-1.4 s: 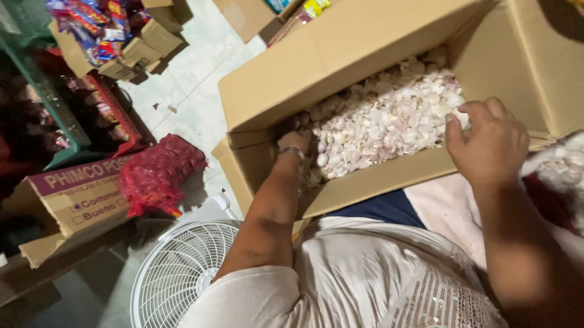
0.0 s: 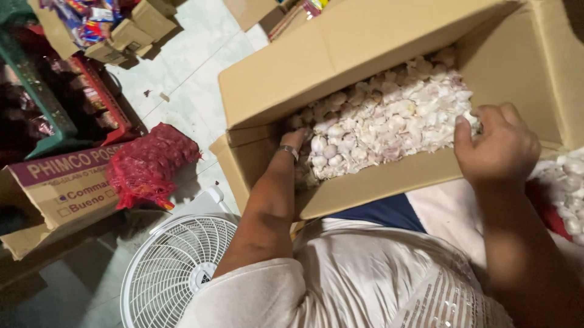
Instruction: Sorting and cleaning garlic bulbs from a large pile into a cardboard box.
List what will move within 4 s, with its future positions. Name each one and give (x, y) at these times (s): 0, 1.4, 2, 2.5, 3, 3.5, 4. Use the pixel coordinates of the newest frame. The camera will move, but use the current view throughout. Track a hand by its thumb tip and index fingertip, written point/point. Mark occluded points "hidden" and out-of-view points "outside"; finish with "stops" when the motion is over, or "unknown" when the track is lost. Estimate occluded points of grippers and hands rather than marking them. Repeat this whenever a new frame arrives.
white garlic bulb: hidden hidden hidden hidden (381, 130) (386, 139) (417, 132)
left hand: (308, 127)/(300, 137) (323, 166)/(324, 155) (330, 163)/(315, 149) (367, 136)/(363, 120) (368, 132)/(369, 120) (388, 148)/(388, 129) (405, 136)/(418, 121)
right hand: (469, 128)/(480, 125) (463, 131)/(475, 127) (461, 129)/(473, 123) (464, 131)/(479, 127) (464, 130)/(478, 125) (465, 127)/(476, 119) (432, 128)/(422, 129)

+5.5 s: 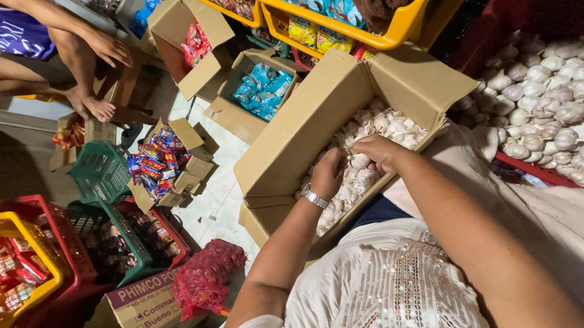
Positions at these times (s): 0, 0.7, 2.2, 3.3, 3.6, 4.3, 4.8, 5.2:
right hand: (354, 149)/(354, 155) (359, 149)/(354, 143) (356, 150)/(356, 142) (355, 163)/(352, 153) (358, 165)/(353, 153) (355, 160)/(350, 150) (358, 159)/(350, 146) (362, 152)/(350, 148)

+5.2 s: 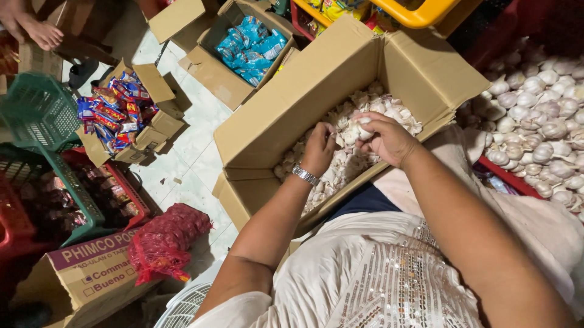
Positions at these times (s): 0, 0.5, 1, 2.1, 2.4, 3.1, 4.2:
left hand: (335, 134)/(333, 131) (356, 133)/(351, 128) (334, 132)/(329, 131) (356, 134)/(356, 122) (353, 135)/(354, 122) stops

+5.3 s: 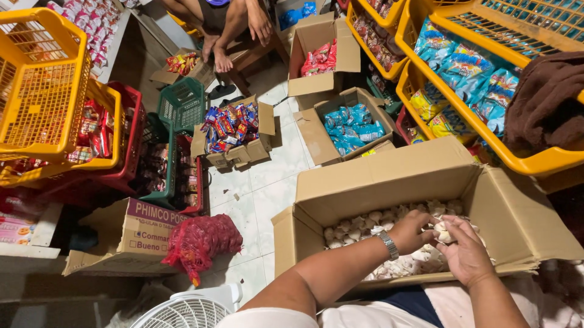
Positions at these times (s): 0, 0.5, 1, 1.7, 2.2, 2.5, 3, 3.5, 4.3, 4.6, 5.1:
white garlic bulb: (444, 231) (448, 231) (439, 222) (446, 224) (441, 223) (442, 225) (440, 226) (438, 223) (432, 228) (442, 230) (442, 240)
left hand: (436, 233)/(435, 222) (446, 241)/(445, 223) (432, 218)/(433, 214) (411, 227)/(416, 217) (431, 226)/(426, 223) (432, 232)/(435, 214) (432, 222)/(433, 220) (427, 226)/(428, 213) (419, 220)/(418, 216) (416, 224)/(417, 218) (415, 267)/(415, 264)
right hand: (451, 224)/(446, 219) (453, 222)/(450, 224) (446, 222)/(439, 212) (460, 217)/(447, 214) (446, 217)/(439, 214) (455, 214)/(436, 217) (448, 215)/(435, 223) (447, 220)/(444, 213) (438, 232)/(434, 215) (446, 225)/(443, 219) (442, 226)/(437, 230)

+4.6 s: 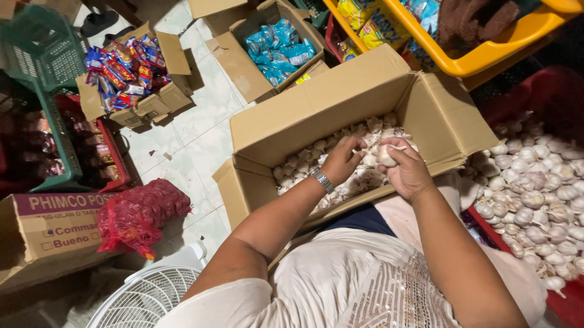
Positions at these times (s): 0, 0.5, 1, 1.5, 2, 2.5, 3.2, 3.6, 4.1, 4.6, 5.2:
white garlic bulb: (388, 155) (389, 164) (372, 174) (374, 164) (506, 166) hidden hidden hidden hidden hidden hidden
white garlic bulb: hidden hidden hidden hidden hidden hidden hidden (357, 166) (387, 143) stops
left hand: (363, 153)/(363, 146) (365, 193)/(365, 189) (364, 194)/(362, 191) (363, 196)/(362, 196) (359, 196)/(358, 195) (352, 199)/(349, 195) (345, 174)/(349, 160) (357, 176)/(356, 160) (392, 161)/(388, 136) (386, 151)/(390, 132) (385, 150)/(388, 134)
right hand: (391, 149)/(388, 143) (387, 150)/(383, 155) (368, 181)/(368, 179) (372, 164)/(369, 166) (521, 166)/(523, 162) (420, 146)/(425, 128) (409, 144)/(414, 139) (406, 150)/(410, 145) (380, 141)/(374, 134) (391, 139)/(381, 136) (387, 142)/(377, 134)

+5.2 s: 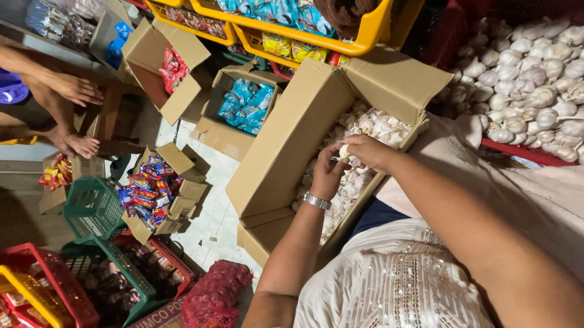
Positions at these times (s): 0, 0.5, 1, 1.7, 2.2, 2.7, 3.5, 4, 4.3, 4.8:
white garlic bulb: (347, 152) (345, 154) (344, 158) (350, 162) (357, 150) (364, 143) (360, 146) (360, 140) (373, 132) hidden
left hand: (346, 160)/(342, 145) (348, 163)/(340, 145) (343, 163)/(343, 154) (340, 162)/(341, 159) (345, 168)/(344, 162) (327, 175)/(328, 173) (324, 178)/(324, 175) (331, 170)/(331, 165) (327, 178)/(327, 172) (349, 173)/(351, 163)
right hand: (347, 150)/(336, 148) (345, 147)/(340, 149) (338, 151)/(338, 157) (342, 173)/(339, 166) (353, 146)/(353, 150) (366, 136)/(359, 137) (360, 138)/(349, 137) (358, 140)/(353, 134) (368, 131)/(367, 122) (357, 148)/(356, 139)

